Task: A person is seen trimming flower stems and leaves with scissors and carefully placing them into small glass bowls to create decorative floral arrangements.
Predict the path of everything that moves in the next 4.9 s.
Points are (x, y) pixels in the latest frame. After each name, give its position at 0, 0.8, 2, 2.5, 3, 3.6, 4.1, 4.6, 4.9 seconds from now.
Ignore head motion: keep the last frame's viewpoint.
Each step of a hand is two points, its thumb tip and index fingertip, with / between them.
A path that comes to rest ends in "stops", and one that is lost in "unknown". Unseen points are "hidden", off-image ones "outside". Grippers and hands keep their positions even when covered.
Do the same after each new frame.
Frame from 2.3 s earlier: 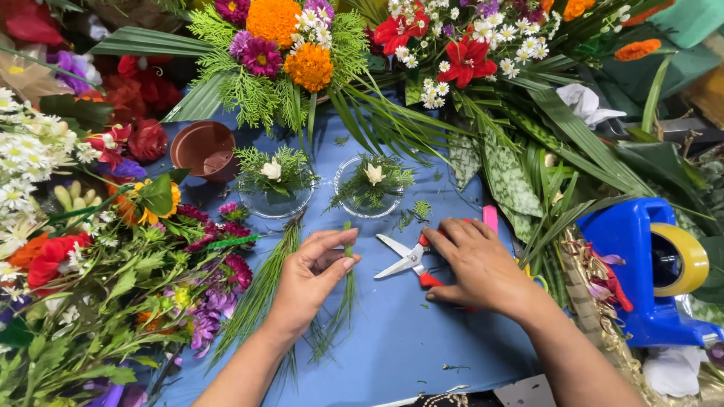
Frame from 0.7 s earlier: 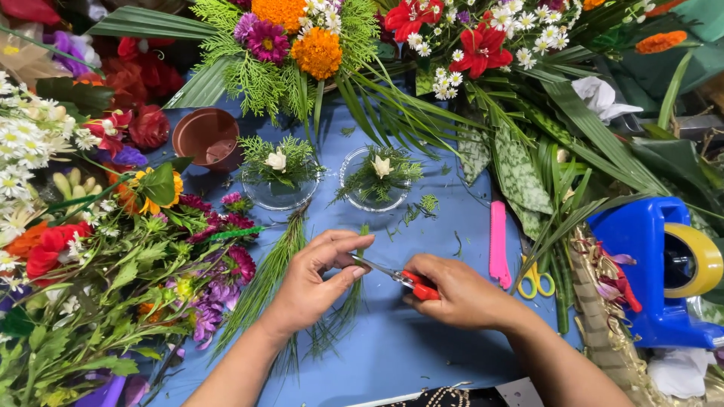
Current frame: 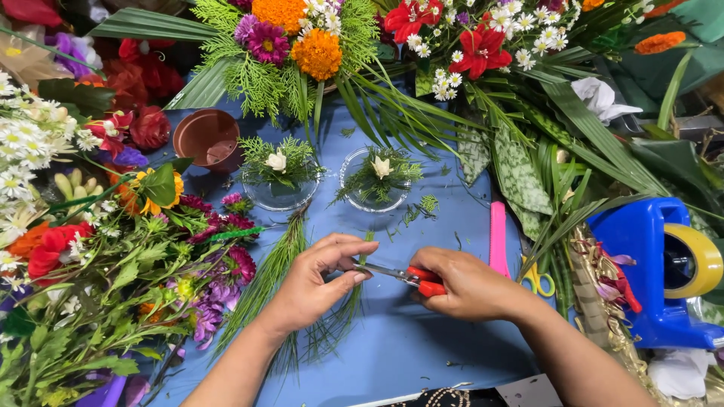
red-handled pruning snips: (413, 279) (414, 281) (426, 250) (426, 244) stops
small tuft of pine needles: (361, 271) (364, 274) (374, 284) (376, 287) (374, 288) (368, 279) (372, 282) (374, 291) (371, 294)
left hand: (364, 274)/(375, 246) (370, 279)/(379, 250) (378, 293)/(389, 258) (381, 303)/(395, 273) (375, 293)/(381, 257) (362, 265)/(352, 233) (365, 268)/(347, 219) (368, 280)/(338, 207) (373, 282)/(353, 213)
right hand: (427, 296)/(425, 285) (425, 295)/(433, 286) (408, 268)/(427, 223) (398, 259)/(382, 259) (391, 249)/(388, 252) (373, 270)/(372, 266) (371, 266)/(367, 259) (374, 278)/(361, 266) (372, 285)/(371, 277)

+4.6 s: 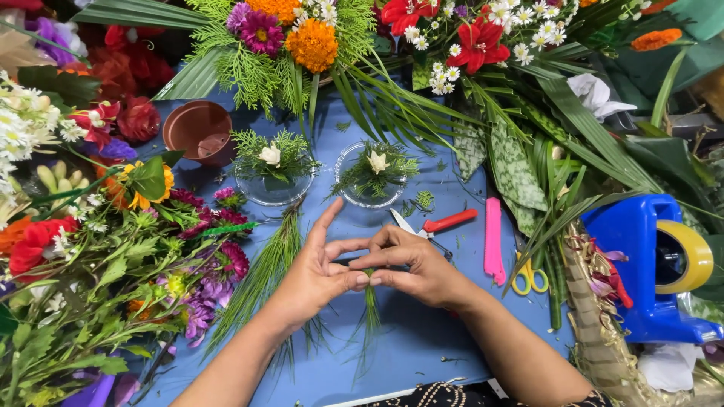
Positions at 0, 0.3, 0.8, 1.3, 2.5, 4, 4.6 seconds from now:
red-handled pruning snips: (421, 237) (421, 237) (421, 237) (421, 237) (418, 255) (397, 264) (403, 268)
small tuft of pine needles: (370, 287) (366, 290) (362, 281) (351, 265) (334, 249) (354, 265) (350, 260)
left hand: (364, 276)/(333, 202) (368, 278)/(349, 209) (372, 281)/(372, 239) (359, 257)/(362, 251) (334, 235)/(342, 241) (354, 255)/(360, 266) (347, 250)/(354, 258)
right hand: (370, 274)/(357, 262) (367, 281)/(366, 273) (368, 266)/(364, 264) (381, 240)/(369, 230) (446, 279)/(442, 241) (425, 277)/(413, 251) (429, 282)/(417, 254)

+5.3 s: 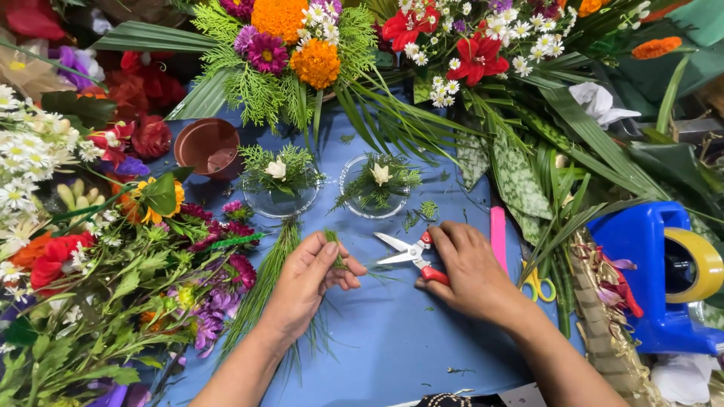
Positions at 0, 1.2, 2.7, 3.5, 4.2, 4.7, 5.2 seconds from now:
red-handled pruning snips: (417, 254) (439, 260) (439, 260) (439, 260) (439, 260) (439, 260) (430, 270)
small tuft of pine needles: (337, 254) (331, 249) (363, 216) (367, 218) (366, 217) (345, 219) (347, 222)
left hand: (337, 245)/(344, 257) (325, 243)/(335, 249) (368, 226)/(373, 220) (372, 229)/(377, 221) (371, 228)/(380, 231) (345, 216)/(352, 220) (347, 217)/(356, 219)
right hand: (416, 284)/(429, 230) (364, 262)/(358, 265) (381, 230)/(370, 207) (382, 239)/(378, 220) (379, 241)/(378, 217) (426, 288)/(434, 221) (438, 294)/(436, 237)

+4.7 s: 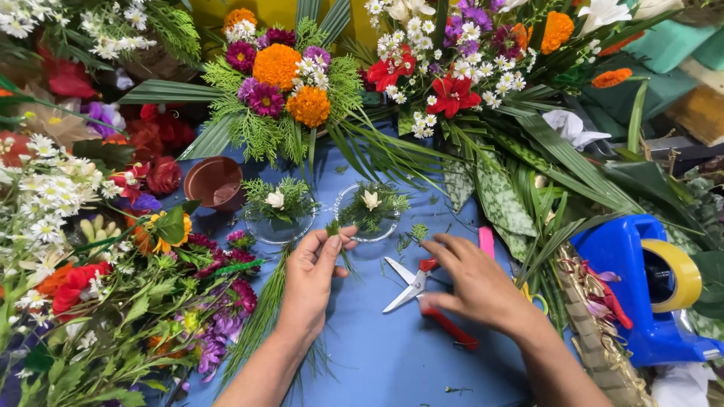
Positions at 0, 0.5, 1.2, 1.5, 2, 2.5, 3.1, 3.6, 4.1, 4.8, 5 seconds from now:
red-handled pruning snips: (420, 285) (418, 286) (424, 277) (410, 269) (399, 271) (405, 274) (413, 273) (407, 277) (425, 287) (408, 292) (408, 292)
small tuft of pine needles: (338, 242) (340, 244) (348, 244) (352, 249) (354, 250) (356, 251) (355, 250) (359, 252) (344, 244) (349, 249) (361, 261)
left hand: (338, 239)/(345, 243) (340, 240)/(349, 242) (349, 251)/(353, 254) (352, 251)/(361, 255) (352, 253)/(360, 259) (355, 254)/(363, 261) (354, 253)/(362, 262) (357, 256)/(364, 266) (344, 244)/(353, 254) (349, 255)/(358, 267) (360, 269)/(368, 279)
right hand: (419, 307)/(424, 242) (433, 314)/(429, 258) (450, 302)/(445, 274) (442, 294)/(429, 258) (430, 291)/(420, 256) (432, 291)/(424, 261) (440, 296)/(430, 261) (432, 299)/(427, 268) (450, 311)/(440, 273) (413, 278)/(420, 262) (394, 285)/(377, 254)

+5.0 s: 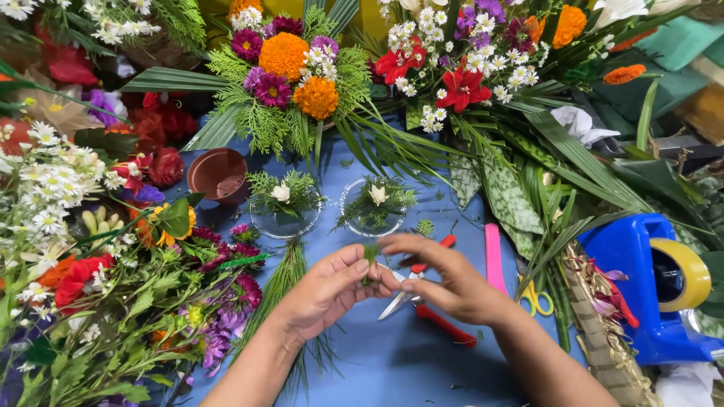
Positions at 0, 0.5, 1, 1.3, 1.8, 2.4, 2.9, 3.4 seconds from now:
small tuft of pine needles: (370, 258) (371, 259) (346, 233) (359, 241) (366, 243) (374, 244) (365, 240) (395, 246)
left hand: (368, 266)/(377, 276) (368, 266)/(364, 277) (350, 241)/(360, 242) (363, 250)/(370, 249) (364, 251)/(370, 240) (371, 255)/(373, 244) (367, 247)/(375, 242) (405, 253)/(409, 257)
right hand: (403, 283)/(386, 252) (391, 274)/(382, 272) (417, 244)/(410, 243) (390, 252)/(386, 250) (377, 255)/(371, 255) (376, 255)/(375, 259) (399, 244)/(388, 225) (406, 243)/(388, 231)

